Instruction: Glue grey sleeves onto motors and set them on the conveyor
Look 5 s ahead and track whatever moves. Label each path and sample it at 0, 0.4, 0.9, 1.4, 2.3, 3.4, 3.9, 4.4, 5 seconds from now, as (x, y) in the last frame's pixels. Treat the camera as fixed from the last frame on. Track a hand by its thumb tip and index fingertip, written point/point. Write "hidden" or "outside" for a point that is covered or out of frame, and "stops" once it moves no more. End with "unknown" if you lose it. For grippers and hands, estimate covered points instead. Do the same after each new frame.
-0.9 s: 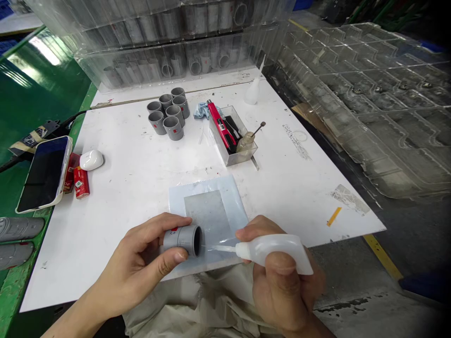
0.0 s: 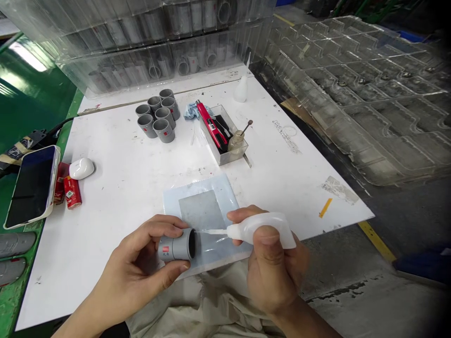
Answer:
white glue squeeze bottle: (264, 229) (260, 228) (263, 233) (279, 227) (266, 227) (286, 240) (261, 231) (253, 227) (253, 224)
left hand: (182, 257)/(180, 236) (181, 258)/(181, 237) (182, 260)/(181, 238) (181, 253)/(175, 221) (178, 259)/(179, 247) (180, 256)/(172, 241) (174, 249)/(179, 239) (172, 248)/(182, 241) (173, 247)/(184, 241)
right hand: (262, 226)/(235, 220) (257, 225)/(233, 223) (262, 229)/(234, 231) (293, 221)/(248, 222) (266, 220)/(235, 221) (300, 237)/(251, 231) (255, 221)/(230, 231) (250, 216)/(226, 231) (250, 215)/(227, 228)

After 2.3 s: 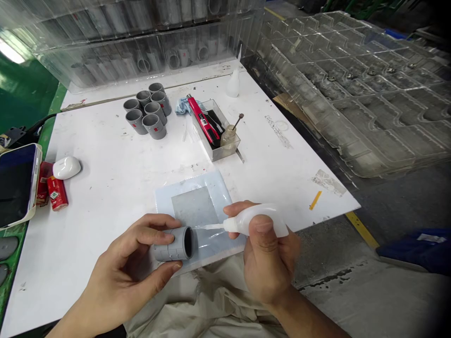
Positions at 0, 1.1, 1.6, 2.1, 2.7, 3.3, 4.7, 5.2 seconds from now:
white glue squeeze bottle: (258, 221) (274, 233) (251, 225) (242, 221) (243, 218) (258, 219) (256, 218) (252, 217)
left hand: (172, 257)/(172, 245) (174, 253)/(164, 238) (167, 246)/(171, 237) (165, 246)/(175, 239) (166, 245)/(176, 239) (169, 245)/(178, 232) (172, 248)/(169, 223) (172, 245)/(170, 222)
right hand: (257, 214)/(228, 216) (290, 229)/(242, 225) (246, 215)/(222, 226) (241, 210)/(218, 227) (242, 209)/(220, 223) (266, 206)/(231, 219) (263, 206)/(234, 218) (255, 208)/(228, 219)

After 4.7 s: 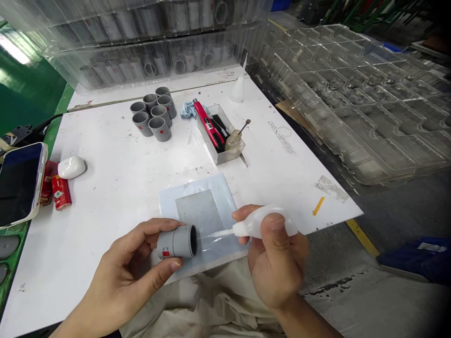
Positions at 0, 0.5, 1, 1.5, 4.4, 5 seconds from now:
grey sleeve with red mark: (177, 242) (176, 241) (175, 242) (175, 242) hidden (174, 230)
white glue squeeze bottle: (264, 223) (259, 221) (263, 220) (259, 218) (253, 134) (253, 134)
small grey motor: hidden hidden hidden hidden (295, 200) (284, 205)
right hand: (270, 210)/(240, 222) (261, 212)/(234, 223) (269, 208)/(237, 216) (261, 210)/(232, 219) (297, 209)/(285, 203) (285, 208)/(272, 206)

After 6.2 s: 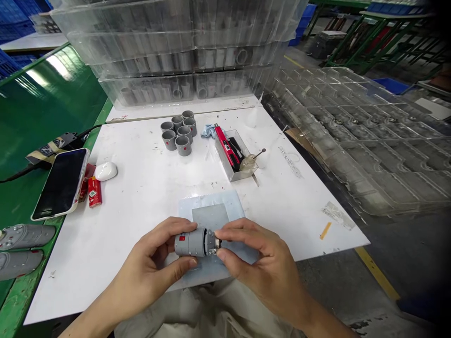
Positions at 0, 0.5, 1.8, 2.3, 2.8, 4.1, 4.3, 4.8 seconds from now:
grey sleeve with red mark: (190, 243) (190, 243) (186, 229) (204, 232) (209, 232) (205, 228) (206, 229) (213, 247)
small grey motor: (212, 242) (211, 243) (204, 226) (205, 234) (209, 232) (206, 230) (207, 230) hidden
thin metal applicator rod: (259, 154) (259, 154) (259, 154) (259, 154) (259, 150) (219, 212) (230, 211) (259, 149)
left hand: (194, 256)/(196, 229) (194, 255)/(197, 229) (191, 241)/(176, 216) (204, 238)/(201, 204) (204, 242)/(208, 221) (204, 238)/(205, 215) (204, 238)/(204, 216) (202, 249)/(218, 233)
right hand: (219, 250)/(213, 237) (217, 249)/(211, 236) (213, 259)/(208, 219) (231, 237)/(224, 216) (256, 146)/(257, 155) (218, 214)/(216, 217) (242, 204)/(239, 208) (260, 145)/(261, 152)

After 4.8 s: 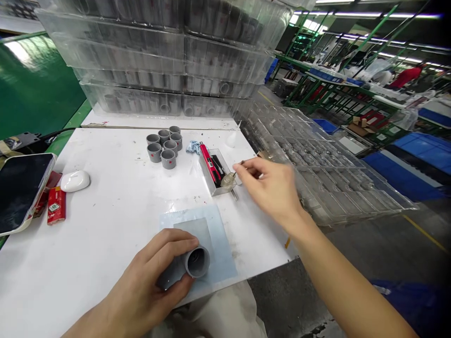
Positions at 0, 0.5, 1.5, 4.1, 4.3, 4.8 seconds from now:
grey sleeve with red mark: (195, 263) (196, 262) (197, 265) outside stops
thin metal applicator rod: (237, 169) (269, 217) (212, 250) (239, 171) stops
grey sleeve with red mark: (168, 159) (168, 159) (168, 159) (168, 159) (168, 159) (167, 180)
left hand: (182, 266)/(200, 247) (184, 267)/(201, 244) (185, 271)/(206, 245) (36, 306)/(47, 303) (143, 211)/(148, 212) (171, 188)/(166, 191)
right hand: (238, 166)/(239, 171) (244, 236)/(241, 232) (210, 252)/(213, 261) (240, 204)/(237, 205) (241, 204)/(237, 205) (254, 196)/(244, 199)

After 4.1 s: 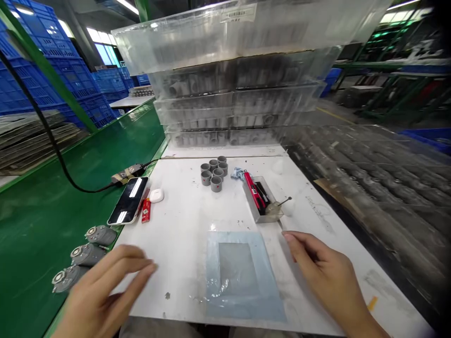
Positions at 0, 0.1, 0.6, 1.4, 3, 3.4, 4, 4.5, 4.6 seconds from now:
white glue squeeze bottle: (288, 207) (288, 207) (288, 207) (321, 265) hidden hidden (300, 324) (292, 314) (291, 312)
grey sleeve with red mark: (216, 184) (216, 184) (215, 203) (208, 280) (212, 292) (211, 292) (209, 287) (210, 290) (211, 290)
left hand: (141, 272)/(145, 273) (198, 225)/(200, 227) (218, 210)/(213, 211) (213, 291)/(208, 266) (212, 272)/(217, 290) (211, 273)/(217, 288) (207, 268)/(213, 274) (209, 268)/(215, 281) (210, 269)/(215, 282)
right hand: (287, 238)/(284, 239) (289, 238)/(284, 238) (305, 232)/(294, 233) (323, 260)/(319, 237) unknown

